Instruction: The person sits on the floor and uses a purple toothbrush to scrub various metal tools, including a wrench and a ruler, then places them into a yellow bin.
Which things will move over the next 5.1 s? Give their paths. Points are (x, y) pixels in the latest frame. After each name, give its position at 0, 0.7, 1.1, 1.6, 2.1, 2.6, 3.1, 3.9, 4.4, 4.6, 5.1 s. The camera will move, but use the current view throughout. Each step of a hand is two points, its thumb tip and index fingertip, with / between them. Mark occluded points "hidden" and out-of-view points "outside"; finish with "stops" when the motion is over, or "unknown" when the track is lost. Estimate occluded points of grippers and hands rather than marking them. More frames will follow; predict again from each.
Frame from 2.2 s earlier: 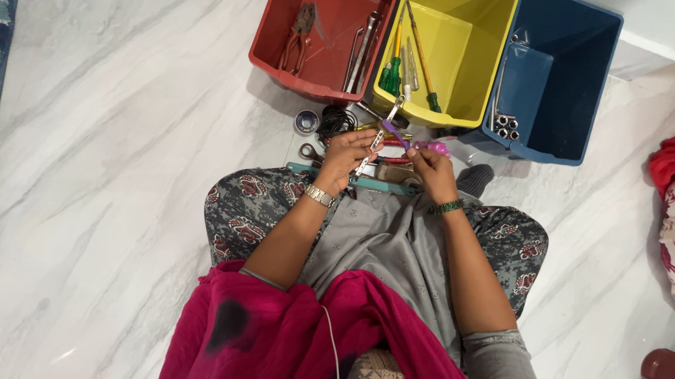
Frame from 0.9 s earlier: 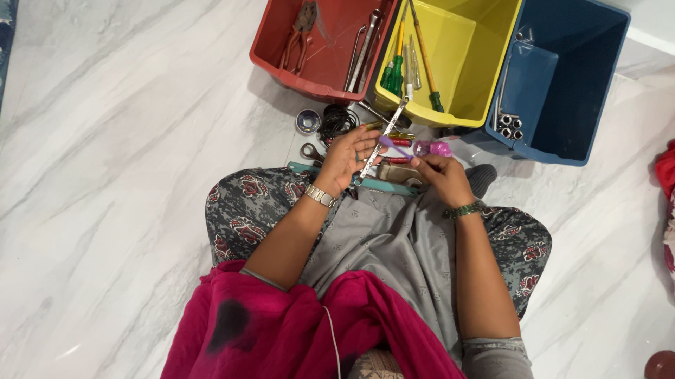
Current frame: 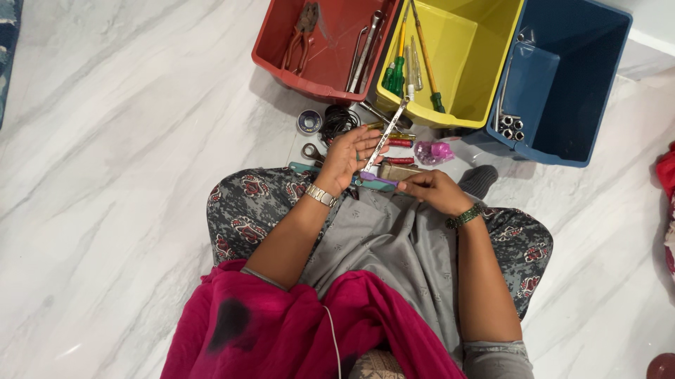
purple toothbrush: (390, 182) (419, 131) (410, 144) (389, 185) (408, 145) (417, 132) (408, 148) (395, 173) (415, 148) (413, 135) (402, 157)
left hand: (363, 127)/(378, 133) (364, 131)/(380, 134) (363, 130)/(378, 134) (363, 129)/(378, 133) (365, 131)/(378, 134) (373, 143)/(380, 136) (365, 132)/(379, 137) (379, 149)/(381, 133) (374, 142)/(383, 132) (376, 142)/(386, 137) (369, 141)/(383, 138)
right hand: (401, 189)/(401, 191) (426, 143)/(418, 148) (420, 154)/(418, 168) (405, 189)/(399, 194) (419, 155)/(419, 168) (425, 144)/(425, 142) (422, 157)/(418, 171) (410, 179)/(399, 188) (427, 158)/(412, 166) (422, 149)/(410, 153) (415, 161)/(414, 176)

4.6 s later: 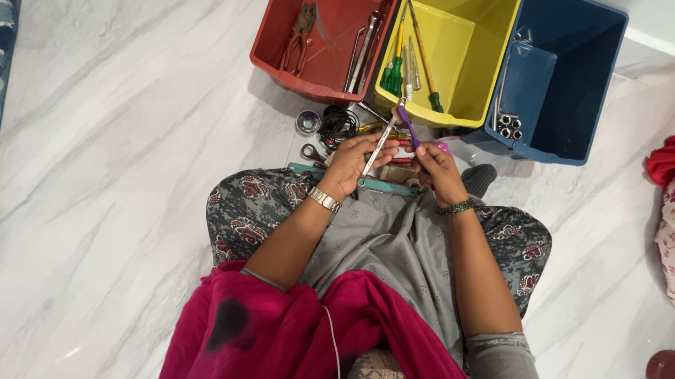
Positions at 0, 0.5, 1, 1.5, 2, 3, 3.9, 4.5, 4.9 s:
purple toothbrush: (412, 134) (402, 156) (419, 132) (416, 126) (423, 126) (394, 174) (407, 152) (424, 127) (429, 121)
left hand: (376, 141)/(385, 136) (369, 140)/(383, 137) (375, 146)/(391, 144) (378, 149)/(387, 138) (377, 148)/(385, 137) (363, 123)/(387, 135) (366, 126)/(386, 137) (379, 150)/(386, 137) (377, 150)/(384, 136)
right hand: (422, 148)/(410, 152) (415, 160)/(414, 175) (428, 144)/(423, 147) (421, 148)/(422, 133) (429, 145)/(430, 130) (415, 180)/(407, 179) (423, 162)/(419, 153) (432, 143)/(430, 135) (439, 140)/(442, 129)

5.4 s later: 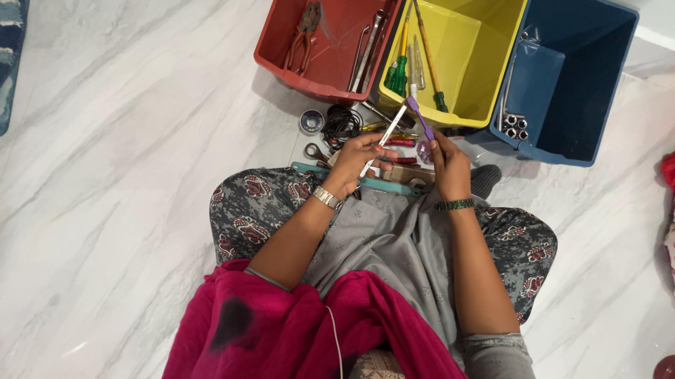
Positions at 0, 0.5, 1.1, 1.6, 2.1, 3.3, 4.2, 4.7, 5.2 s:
purple toothbrush: (425, 124) (409, 150) (389, 183) (383, 196) (390, 189) (423, 125) (439, 119) (431, 121) (425, 124)
left hand: (380, 147)/(387, 134) (371, 127)/(387, 138) (383, 146)/(389, 138) (380, 147)/(387, 138) (380, 143)/(387, 138) (384, 150)/(391, 143) (379, 151)/(384, 134) (379, 146)/(388, 136) (383, 143)/(391, 144)
right hand: (433, 141)/(434, 131) (423, 161)/(419, 157) (409, 192)/(402, 188) (402, 202)/(394, 196) (408, 195)/(400, 190) (432, 142)/(433, 133) (448, 136)/(451, 124) (439, 140)/(438, 132) (433, 140)/(433, 134)

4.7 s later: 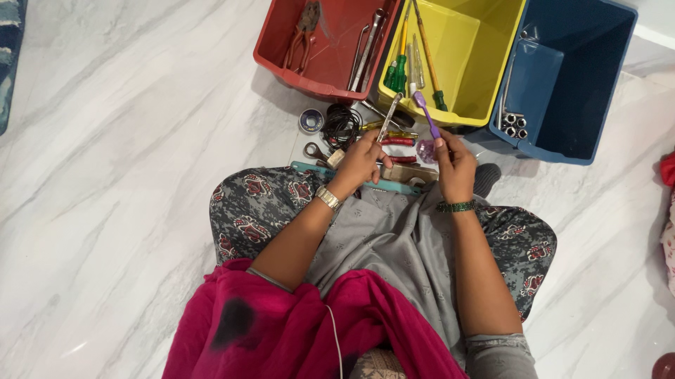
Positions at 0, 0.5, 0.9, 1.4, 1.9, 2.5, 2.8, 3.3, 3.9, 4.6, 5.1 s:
purple toothbrush: (430, 120) (424, 123) (421, 126) (412, 137) (411, 145) (406, 157) (394, 176) (407, 151) (409, 150) (424, 136) (396, 133)
left hand: (378, 145)/(387, 134) (382, 142)/(390, 142) (380, 142)/(388, 143) (381, 141)/(391, 142) (378, 145)/(389, 143) (374, 133)/(390, 147) (371, 125)/(391, 143) (372, 125)/(389, 144) (373, 126)/(390, 144) (377, 138)/(389, 134) (384, 139)/(389, 139)
right hand: (438, 139)/(437, 131) (432, 139)/(432, 133) (429, 141)/(430, 133) (423, 150)/(424, 141) (425, 158)/(425, 152) (422, 169)/(421, 163) (412, 185)/(408, 177) (422, 163)/(423, 154) (426, 162)/(427, 155) (438, 153)/(436, 153) (410, 150)/(406, 154)

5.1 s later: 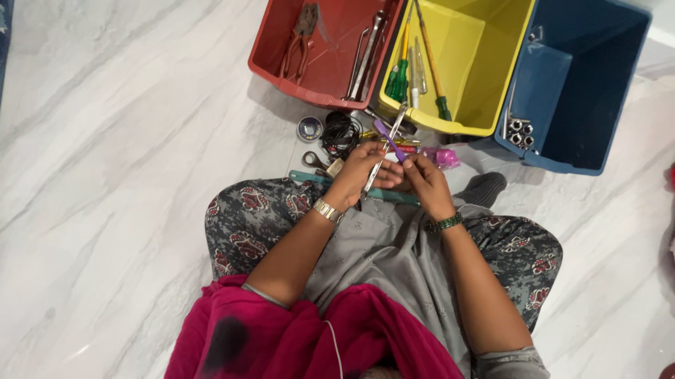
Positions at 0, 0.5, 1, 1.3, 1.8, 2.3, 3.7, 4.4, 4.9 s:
purple toothbrush: (393, 145) (404, 155) (397, 162) (405, 149) (425, 135) (410, 150) (397, 164) (403, 165) (406, 162)
left hand: (381, 152)/(387, 152) (367, 143)/(380, 143) (363, 139)/(378, 142) (368, 144)/(381, 144) (367, 147)/(380, 142) (365, 146)/(378, 146) (370, 149)/(382, 156) (365, 142)/(385, 157) (367, 143)/(385, 158)
right hand: (408, 163)/(404, 167) (416, 170)/(415, 176) (414, 176)/(411, 176) (418, 164)/(420, 160) (436, 155)/(436, 152) (422, 165)/(420, 166) (413, 175)/(411, 173) (422, 178)/(416, 183) (424, 176)/(421, 175)

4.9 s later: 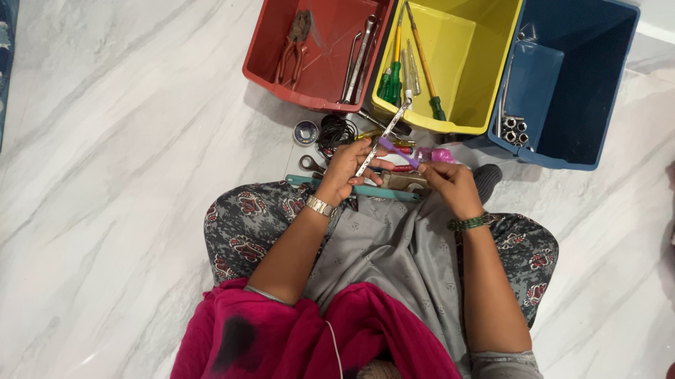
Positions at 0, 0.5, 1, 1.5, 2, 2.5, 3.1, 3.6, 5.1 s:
purple toothbrush: (405, 156) (408, 149) (423, 130) (427, 126) (414, 138) (405, 152) (391, 173) (416, 137) (421, 135)
left hand: (366, 138)/(385, 152) (371, 141)/(386, 154) (375, 145)/(385, 158) (376, 147)/(385, 159) (375, 145)/(386, 158) (367, 136)/(385, 153) (362, 133)/(383, 151) (367, 136)/(387, 155) (379, 147)/(390, 171)
right hand: (423, 168)/(421, 168) (424, 162)/(422, 163) (433, 145)/(437, 140) (436, 142)/(436, 139) (426, 152)/(427, 149) (418, 162)/(409, 170) (409, 181)/(400, 187) (429, 150)/(430, 149) (431, 147)/(429, 148)

